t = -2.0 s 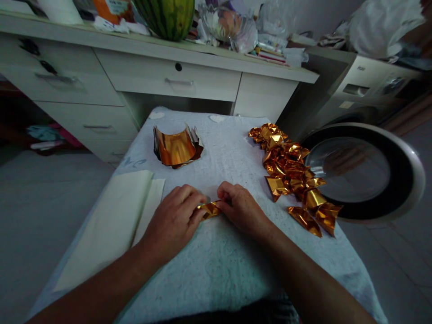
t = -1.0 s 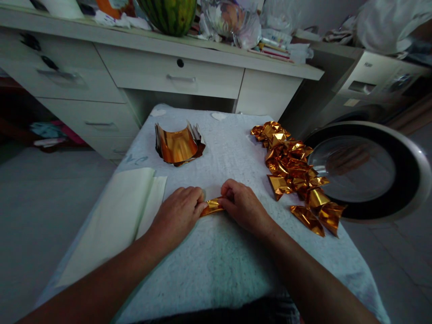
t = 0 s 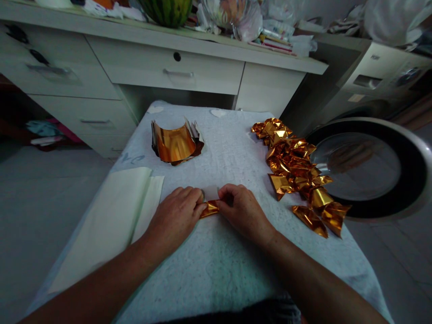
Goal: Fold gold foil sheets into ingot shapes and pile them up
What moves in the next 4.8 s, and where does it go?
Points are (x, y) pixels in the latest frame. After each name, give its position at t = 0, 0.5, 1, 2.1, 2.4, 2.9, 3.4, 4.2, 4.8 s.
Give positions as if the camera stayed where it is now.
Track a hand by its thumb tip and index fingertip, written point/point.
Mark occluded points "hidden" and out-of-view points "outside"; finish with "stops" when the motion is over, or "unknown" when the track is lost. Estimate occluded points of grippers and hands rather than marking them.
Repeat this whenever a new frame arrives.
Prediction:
gold foil sheet with white backing: (211, 203) (210, 203) (210, 203) (210, 203) (211, 207) (210, 208) (206, 210) (201, 204) (200, 205)
left hand: (202, 206)/(198, 211) (203, 205)/(198, 211) (203, 205)/(198, 211) (203, 205)/(199, 211) (202, 205)/(198, 210) (202, 205)/(199, 210) (200, 204)/(198, 207) (198, 236)/(204, 220) (192, 241)/(195, 224)
right hand: (218, 202)/(218, 203) (217, 203)/(218, 204) (217, 204)/(220, 195) (219, 202)/(220, 195) (221, 200)/(223, 192) (221, 201)/(216, 198) (212, 206)/(213, 207) (206, 208)/(212, 202) (201, 211)/(212, 202)

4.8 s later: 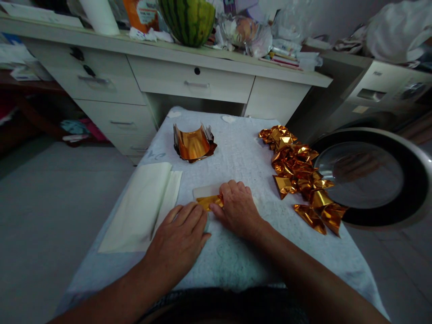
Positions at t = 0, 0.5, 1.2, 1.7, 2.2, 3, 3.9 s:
left hand: (205, 228)/(207, 213) (208, 227)/(215, 207) (209, 229)/(210, 213) (210, 227)/(209, 215) (210, 228)/(210, 215) (209, 215)/(214, 209) (200, 195)/(209, 190)
right hand: (212, 203)/(222, 197) (218, 203)/(222, 198) (218, 202)/(221, 198) (221, 202)/(230, 193) (236, 202)/(240, 190) (239, 194)/(230, 196) (236, 197)/(229, 197)

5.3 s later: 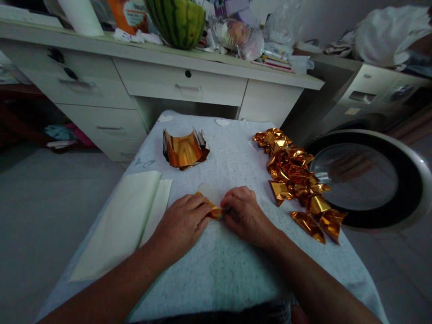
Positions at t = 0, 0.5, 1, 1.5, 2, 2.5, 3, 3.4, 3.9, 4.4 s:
left hand: (208, 217)/(213, 213) (207, 216)/(211, 214) (205, 216)/(206, 220) (208, 215)/(207, 220) (208, 213)/(207, 220) (209, 211)/(209, 217) (209, 211)/(209, 216) (209, 211)/(215, 213) stops
right hand: (228, 215)/(222, 210) (239, 215)/(229, 206) (217, 218)/(219, 218) (219, 214)/(220, 216) (219, 212)/(220, 215) (218, 213)/(222, 215) (219, 211)/(222, 215) (219, 211)/(222, 213) (217, 210)/(221, 208) (215, 213)/(220, 201)

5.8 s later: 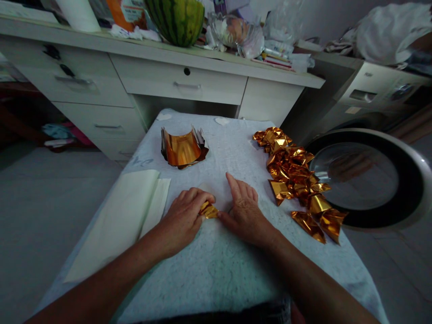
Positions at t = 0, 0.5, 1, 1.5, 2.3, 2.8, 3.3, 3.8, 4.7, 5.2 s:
gold foil sheet with white backing: (212, 206) (209, 203) (206, 199) (203, 189) (216, 198) (215, 205) (216, 209) (214, 207) (212, 206) (211, 204)
left hand: (200, 215)/(213, 207) (200, 212)/(205, 182) (197, 200)/(200, 175) (193, 192)/(188, 179) (191, 212)/(204, 186) (208, 217)/(217, 217) (212, 227)/(216, 224) (211, 222)/(210, 227) (204, 223)/(203, 226) (203, 219)/(202, 225)
right hand: (221, 212)/(226, 175) (217, 215)/(221, 197) (219, 215)/(220, 199) (231, 207)/(223, 193) (229, 193)/(232, 181) (223, 200)/(224, 195) (223, 205)/(217, 206) (220, 220)/(218, 217) (218, 219)/(218, 221) (213, 217)/(215, 219)

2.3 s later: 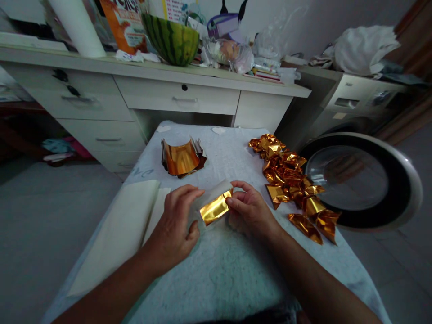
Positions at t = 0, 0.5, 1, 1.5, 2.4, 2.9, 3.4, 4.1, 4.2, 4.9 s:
gold foil sheet with white backing: (215, 204) (215, 211) (215, 215) (213, 214) stops
left hand: (191, 219)/(203, 194) (208, 223)/(217, 223) (212, 233)/(216, 230) (211, 228)/(210, 234) (204, 230)/(203, 233) (203, 226)/(202, 232) (205, 224)/(202, 231) stops
right hand: (227, 199)/(230, 187) (222, 207)/(222, 201) (222, 212)/(216, 213) (220, 226)/(217, 224) (218, 225)/(218, 227) (213, 223)/(214, 225) (212, 221)/(216, 224) stops

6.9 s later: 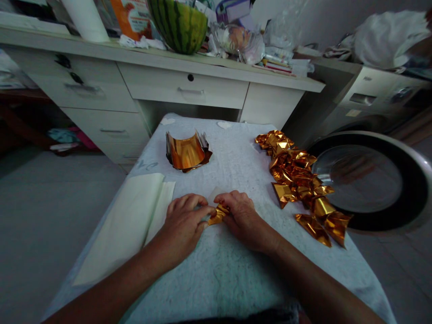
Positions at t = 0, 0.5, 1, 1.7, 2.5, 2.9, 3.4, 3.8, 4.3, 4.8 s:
gold foil sheet with white backing: (215, 211) (216, 211) (217, 208) (217, 208) (217, 204) (219, 196) (215, 199) (214, 201) (215, 196) (214, 193)
left hand: (201, 223)/(216, 216) (201, 223)/(217, 217) (210, 220)/(218, 218) (211, 215)/(214, 203) (208, 214)/(210, 188) (202, 202)/(202, 202) (198, 197)/(192, 195) (200, 197)/(196, 192) (210, 208)/(209, 186) (207, 202)/(207, 186)
right hand: (228, 216)/(214, 205) (221, 215)/(219, 202) (231, 214)/(223, 201) (226, 202)/(225, 194) (231, 199)/(228, 199) (232, 200)/(233, 201) (223, 214)/(224, 205) (221, 215)/(225, 210) (218, 209)/(227, 203) (219, 210)/(226, 200)

